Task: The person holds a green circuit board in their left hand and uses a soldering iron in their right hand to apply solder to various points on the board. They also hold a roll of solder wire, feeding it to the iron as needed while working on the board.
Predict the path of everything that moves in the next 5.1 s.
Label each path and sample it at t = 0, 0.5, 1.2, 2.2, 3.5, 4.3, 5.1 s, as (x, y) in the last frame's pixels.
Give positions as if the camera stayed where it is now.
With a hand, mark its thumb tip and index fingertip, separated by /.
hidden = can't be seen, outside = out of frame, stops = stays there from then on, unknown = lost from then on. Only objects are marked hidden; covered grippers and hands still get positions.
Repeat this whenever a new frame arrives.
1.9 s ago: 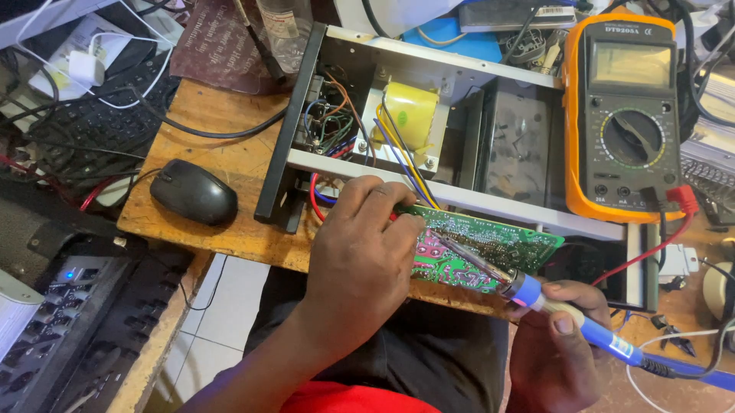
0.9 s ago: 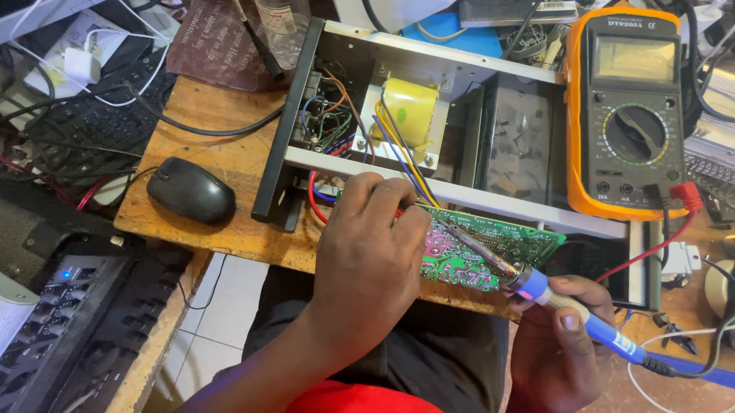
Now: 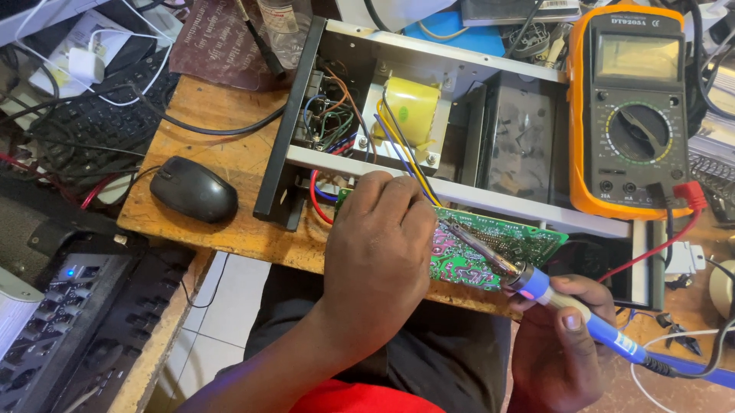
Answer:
blue soldering iron: (549, 295) (563, 300) (551, 294) (666, 334) (593, 315) (571, 308) (568, 305)
left hand: (419, 216)/(419, 232) (425, 214)/(416, 234) (418, 213)/(414, 233) (420, 216)/(416, 228) (383, 291)/(393, 299) stops
right hand: (572, 321)/(558, 284) (593, 325)/(579, 292) (577, 317)/(562, 285) (662, 323)/(603, 322) (620, 327)/(615, 314) (601, 331)/(597, 306) (591, 324)/(589, 301)

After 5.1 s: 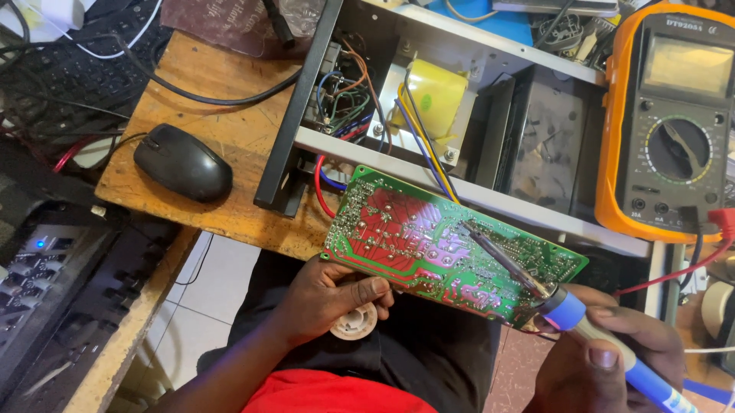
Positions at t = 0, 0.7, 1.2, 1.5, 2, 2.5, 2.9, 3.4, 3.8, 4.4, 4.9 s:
blue soldering iron: (579, 322) (583, 326) (579, 320) (577, 320) (578, 321) (578, 320) (579, 319) (591, 322) (590, 318) (594, 318) outside
right hand: (604, 346)/(601, 320) (613, 353)/(609, 324) (609, 347)/(597, 321) (607, 346)/(599, 318) (607, 349)/(601, 317) (604, 347)/(600, 314) (604, 345)/(603, 316) (619, 347)/(619, 321) (617, 344)/(612, 314) (624, 346)/(615, 313) outside

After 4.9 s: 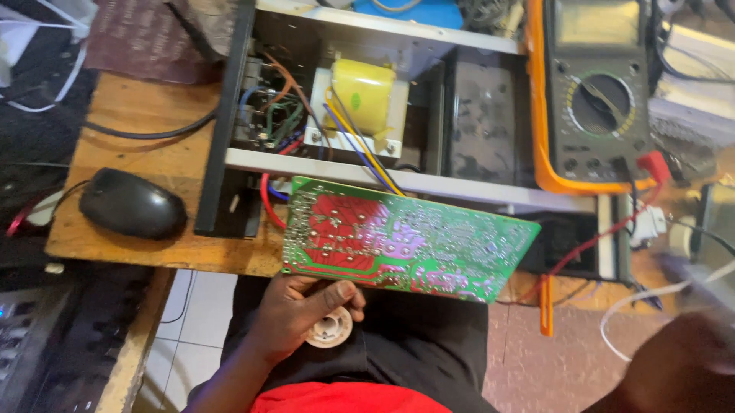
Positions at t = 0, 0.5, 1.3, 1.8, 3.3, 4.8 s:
blue soldering iron: (710, 293) (654, 330) (626, 319) (622, 314) (625, 314) (645, 317)
right hand: outside/(685, 390) (711, 360)/(692, 341) (665, 342)/(657, 320) (662, 336)/(647, 307) (664, 333)/(651, 306) (694, 331)/(670, 320)

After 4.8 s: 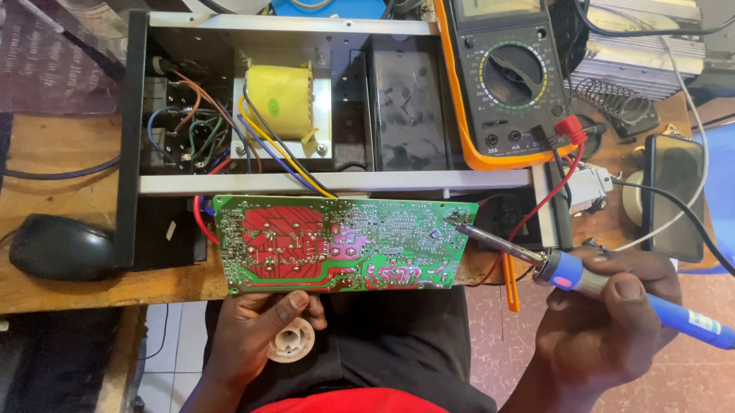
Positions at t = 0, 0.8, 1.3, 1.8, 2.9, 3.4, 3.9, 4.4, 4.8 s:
blue soldering iron: (580, 279) (578, 281) (624, 295) (535, 300) (509, 298) (588, 273) (559, 267) (578, 247) (579, 242)
white spool of solder wire: (289, 340) (289, 340) (289, 341) (288, 340) (277, 352) (282, 348) (289, 350) (293, 339) (299, 329)
left hand: (304, 298)/(313, 309) (303, 298)/(313, 308) (302, 297)/(313, 309) (304, 299)/(313, 304) (302, 319)/(308, 308) (307, 310)/(312, 304) (314, 306)/(321, 296) (318, 305)/(323, 294) (323, 298)/(325, 294)
right hand: (622, 286)/(604, 278) (620, 290)/(599, 283) (669, 295)/(635, 293) (569, 300)/(544, 294) (539, 306)/(516, 287) (638, 314)/(621, 265) (597, 290)/(576, 245) (621, 270)/(588, 239) (635, 257)/(602, 242)

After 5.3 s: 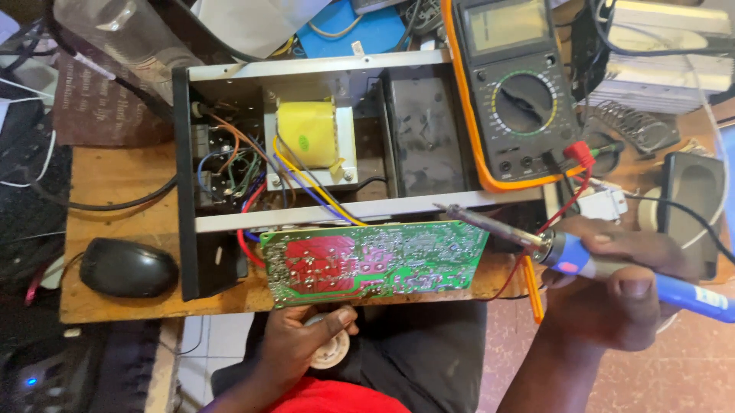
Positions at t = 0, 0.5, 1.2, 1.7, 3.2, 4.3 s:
blue soldering iron: (586, 263) (598, 254) (604, 250) (605, 335) (522, 360) (536, 296)
white spool of solder wire: (327, 346) (331, 344) (329, 336) (326, 352) outside hidden
left hand: (350, 316)/(352, 315) (349, 308)/(350, 308) (349, 302)/(350, 303) (348, 314)/(348, 319) outside/(429, 403) (370, 264)/(383, 274)
right hand: (627, 277)/(597, 251) (645, 273)/(616, 241) (652, 263)/(609, 241) (635, 333)/(602, 323) (530, 391)/(528, 367) (566, 302)/(544, 285)

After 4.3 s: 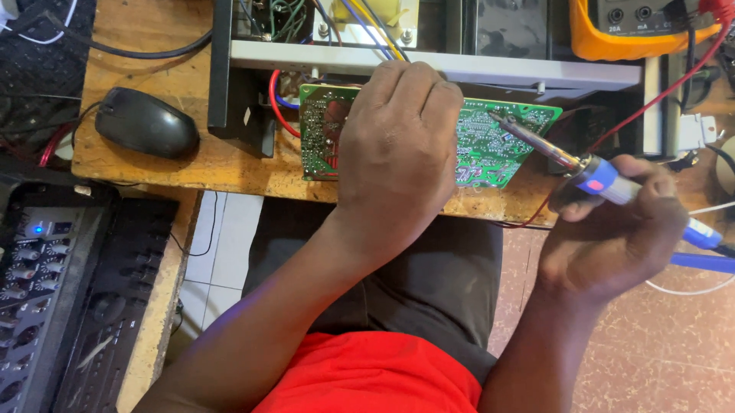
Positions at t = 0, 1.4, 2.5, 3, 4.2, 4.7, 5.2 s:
blue soldering iron: (613, 188) (584, 189) (575, 185) (577, 182) (573, 182) (576, 177) (582, 185)
left hand: (431, 110)/(448, 116) (409, 128)/(443, 125) (414, 120)/(441, 114) (424, 110)/(441, 109) (430, 98)/(446, 103) (419, 111)/(441, 108) (433, 97)/(449, 103)
right hand: (656, 191)/(627, 176) (620, 192)/(593, 178) (612, 190)/(586, 170) (612, 193)/(588, 173) (609, 191)/(584, 170) (613, 196)/(590, 173) (614, 192)/(592, 169)

